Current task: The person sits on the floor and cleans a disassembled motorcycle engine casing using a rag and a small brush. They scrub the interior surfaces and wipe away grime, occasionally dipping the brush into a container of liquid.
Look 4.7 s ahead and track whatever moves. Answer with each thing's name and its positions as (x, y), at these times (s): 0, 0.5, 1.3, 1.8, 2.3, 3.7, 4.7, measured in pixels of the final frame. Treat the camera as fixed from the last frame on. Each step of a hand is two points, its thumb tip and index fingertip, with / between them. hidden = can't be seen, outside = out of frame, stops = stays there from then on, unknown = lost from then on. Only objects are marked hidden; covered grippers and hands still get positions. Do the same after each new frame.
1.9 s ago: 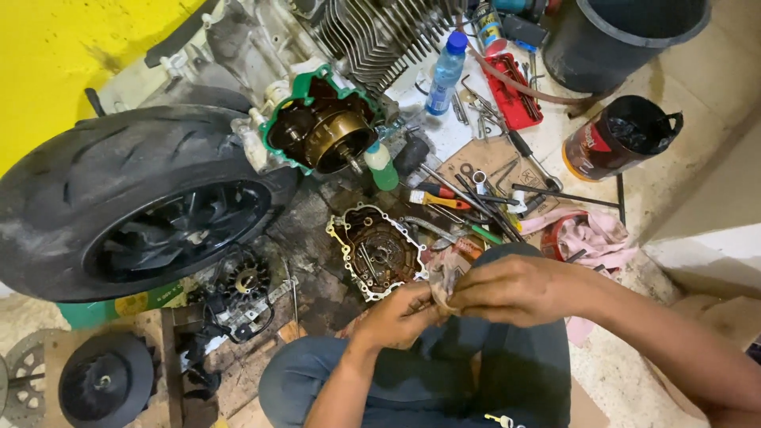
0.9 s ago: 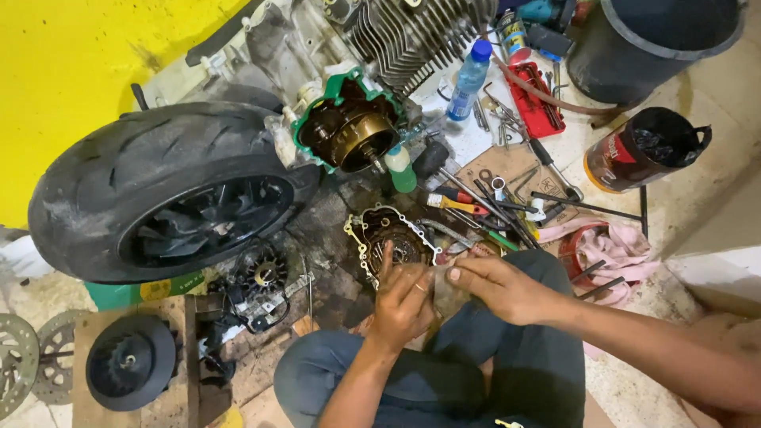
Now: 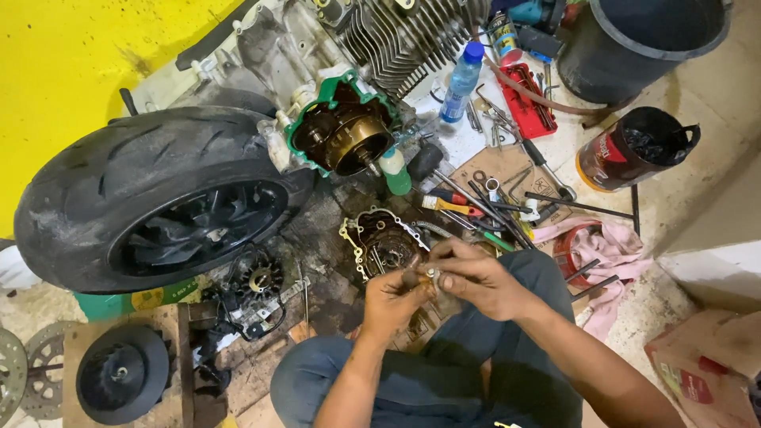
small dirty grey rag: (438, 289) (442, 283) (493, 215) (486, 189) (476, 195) hidden hidden
thin red-handled tool: hidden hidden (414, 291) (414, 291) (414, 291) (419, 277) (431, 270)
small metal engine part: (432, 275) (406, 262) hidden hidden hidden hidden hidden
left hand: (440, 289)/(432, 286) (424, 278)/(417, 265) (340, 251)/(333, 240) (361, 271)/(366, 257) (362, 261)/(360, 253) (367, 257)/(373, 250) (345, 271)/(340, 265)
right hand: (441, 279)/(426, 268) (447, 258)/(443, 280) (521, 151)/(519, 148) (497, 126)/(501, 127) (499, 165)/(504, 154) (425, 278)/(428, 272) (374, 186)/(389, 155)

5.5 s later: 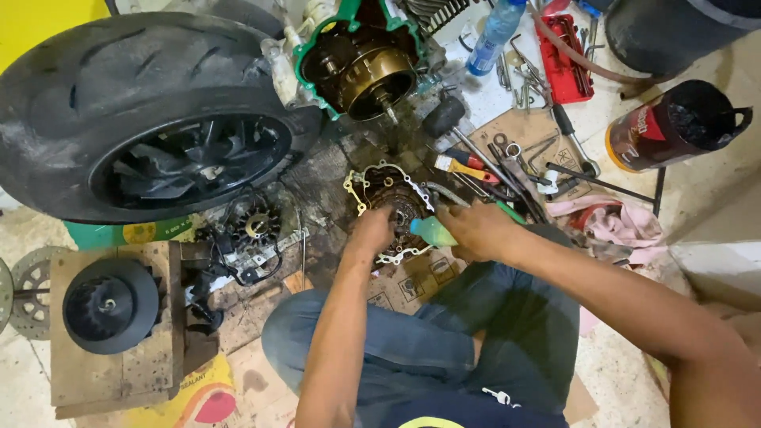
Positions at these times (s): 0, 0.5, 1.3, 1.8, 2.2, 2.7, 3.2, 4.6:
small bottle of green liquid: (436, 231) (441, 225) (436, 224) (434, 218) (453, 226) (451, 143) (414, 115) (413, 116)
left hand: (392, 228)/(392, 218) (397, 224)/(398, 216) (387, 224)/(386, 221) (378, 201)/(376, 198) (380, 199)/(378, 192) (383, 189)/(381, 181) (391, 197)/(385, 194) (398, 201)/(397, 192)
right hand: (461, 248)/(441, 210) (468, 241)/(449, 208) (464, 240)/(450, 214) (461, 230)/(444, 203) (470, 241)/(453, 208) (439, 168)/(451, 133) (406, 138)/(420, 109) (456, 234)/(447, 225)

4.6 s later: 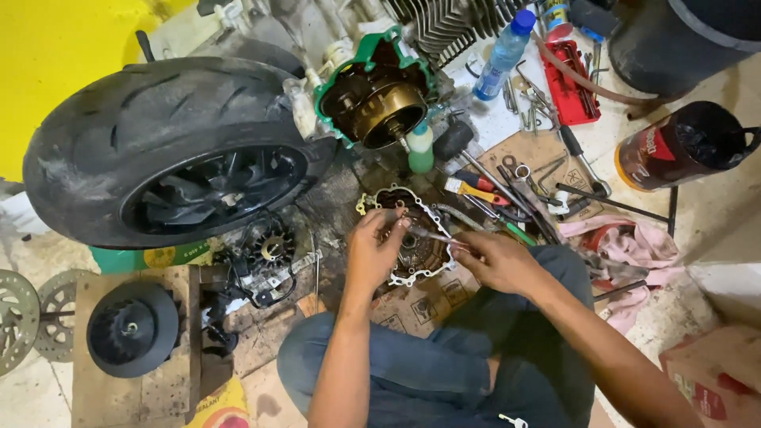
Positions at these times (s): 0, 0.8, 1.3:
small dirty grey rag: (433, 235) (434, 210) (414, 224)
left hand: (406, 221)/(406, 212) (413, 237)/(411, 234) (407, 241)/(417, 231)
right hand: (463, 251)/(454, 243) (447, 221)/(456, 219) (435, 224)/(443, 219)

